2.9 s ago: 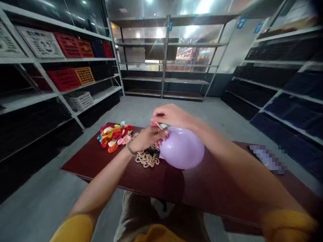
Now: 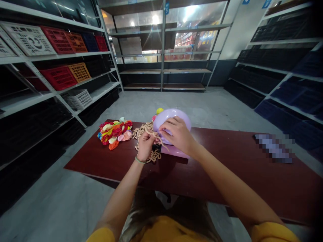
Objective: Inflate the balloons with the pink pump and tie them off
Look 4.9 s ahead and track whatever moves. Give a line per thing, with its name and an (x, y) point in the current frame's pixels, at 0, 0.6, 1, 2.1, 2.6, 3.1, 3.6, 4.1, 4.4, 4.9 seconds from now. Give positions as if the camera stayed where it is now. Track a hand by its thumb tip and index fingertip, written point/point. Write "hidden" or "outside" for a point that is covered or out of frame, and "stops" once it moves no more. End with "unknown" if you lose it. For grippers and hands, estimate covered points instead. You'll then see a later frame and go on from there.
purple balloon: (173, 126) (171, 132) (172, 130) (171, 130) (170, 131) (170, 130) (169, 129) (173, 111) (176, 108) (186, 113)
tan elastic band: (155, 135) (155, 138) (157, 136) (159, 136) (159, 133) (160, 134) (160, 134) (162, 134) (173, 136) (178, 138)
left hand: (156, 133)/(156, 136) (157, 137)/(153, 136) (160, 136)/(157, 136) (160, 135)/(158, 136) (158, 131)/(156, 134) (161, 133)/(159, 136) (159, 131)/(156, 134) (164, 133)/(162, 135) (174, 136)/(172, 139) (177, 140)/(177, 138)
right hand: (161, 130)/(161, 133) (159, 136)/(158, 138) (163, 134)/(163, 137) (168, 133)/(169, 137) (172, 133)/(173, 137) (167, 134)/(164, 130) (171, 136)/(170, 139) (184, 132)/(189, 124) (190, 131)/(204, 119) (191, 128)/(205, 117)

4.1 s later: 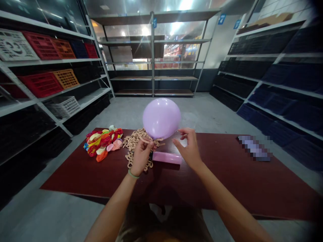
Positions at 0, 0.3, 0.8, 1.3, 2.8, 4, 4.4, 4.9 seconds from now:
purple balloon: (161, 118) (165, 116) (175, 120) (186, 92) (159, 122) stops
light pink balloon: (110, 147) (110, 147) (110, 147) (110, 147) (110, 148) (154, 144) (155, 141) (148, 141)
tan elastic band: (152, 142) (163, 143) (169, 145) hidden hidden hidden hidden hidden
left hand: (154, 141)/(152, 143) (164, 144)/(162, 147) (168, 147)/(167, 145) (142, 135)/(143, 134) (114, 151)/(112, 146) (151, 139)/(152, 141) (149, 140)/(149, 139) (146, 138)/(152, 144)
right hand: (173, 139)/(178, 131) (178, 138)/(191, 125) (180, 135)/(192, 123) (177, 108)/(193, 101) (149, 153)/(146, 152) (160, 145)/(158, 150) (164, 142)/(164, 146) (151, 144)/(150, 146)

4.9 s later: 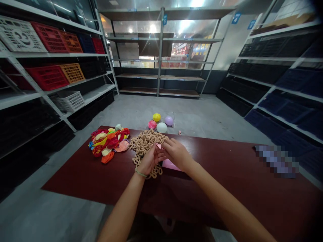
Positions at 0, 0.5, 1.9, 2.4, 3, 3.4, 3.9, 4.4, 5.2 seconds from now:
light pink balloon: (159, 146) (144, 141) (139, 140) (135, 139) (128, 134) (133, 136) (121, 129) (132, 134) (130, 137)
pink hand pump: (169, 164) (167, 162) (167, 162) (158, 159) (183, 180) (168, 172) (175, 183) (160, 172) (159, 171)
left hand: (157, 142)/(162, 149) (149, 140)/(149, 137) (145, 139)/(144, 136) (141, 139)/(143, 141) (141, 136)/(142, 140) (145, 141)/(147, 146) (134, 131)/(135, 137) (144, 140)/(144, 146) (142, 142)/(144, 148)
right hand: (162, 149)/(161, 151) (173, 168)/(169, 154) (176, 171)/(170, 155) (164, 169)/(159, 152) (191, 190)/(186, 170) (172, 180)/(170, 162) (182, 195)/(178, 174) (162, 179)/(162, 162) (161, 177)/(160, 162)

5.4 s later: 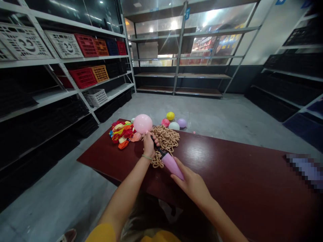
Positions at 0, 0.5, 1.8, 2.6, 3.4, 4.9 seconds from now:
light pink balloon: (143, 124) (134, 122) (142, 127) (142, 120) (138, 121) (125, 120)
pink hand pump: (171, 165) (174, 170) (169, 165) (168, 163) (173, 165) (182, 176)
left hand: (152, 130)/(152, 136) (147, 129)/(147, 135) (152, 133)/(153, 139) (152, 133)/(153, 139) (151, 132)/(153, 138) (143, 129)/(144, 134)
right hand: (175, 175)/(175, 158) (178, 179)/(177, 162) (173, 176)/(173, 158) (171, 172)/(171, 156) (177, 173)/(176, 158) (188, 189)/(185, 168)

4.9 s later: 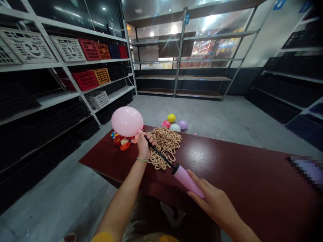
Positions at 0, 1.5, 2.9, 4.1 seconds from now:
light pink balloon: (127, 122) (139, 121) (131, 119) (136, 121)
pink hand pump: (184, 178) (171, 163) (189, 183) (178, 171)
left hand: (145, 131)/(146, 135) (154, 135)/(155, 142) (149, 128)/(149, 133) (152, 133)/(153, 139)
right hand: (191, 191)/(188, 170) (174, 172)/(174, 157) (196, 196)/(193, 176) (183, 180)/(181, 165)

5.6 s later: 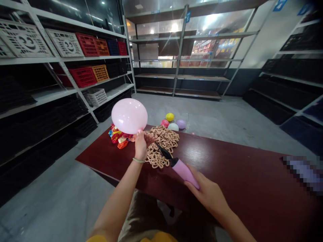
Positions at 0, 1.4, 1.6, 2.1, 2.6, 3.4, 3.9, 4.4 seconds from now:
light pink balloon: (129, 116) (193, 133) (190, 134) (199, 142) (207, 151) (206, 150) (195, 142) (186, 122)
pink hand pump: (182, 170) (182, 162) stops
left hand: (144, 129)/(147, 135) (172, 149)/(170, 157) (173, 150)/(170, 158) (175, 150)/(168, 159) (168, 142)/(166, 136) (174, 141)/(172, 142) (160, 135)/(158, 136) (159, 137)/(159, 142)
right hand: (188, 180)/(187, 164) (174, 148)/(163, 140) (174, 149)/(167, 144) (177, 149)/(172, 145) (185, 139)/(182, 141) (181, 140)/(179, 143) (170, 138)/(167, 139) (163, 133)/(160, 133)

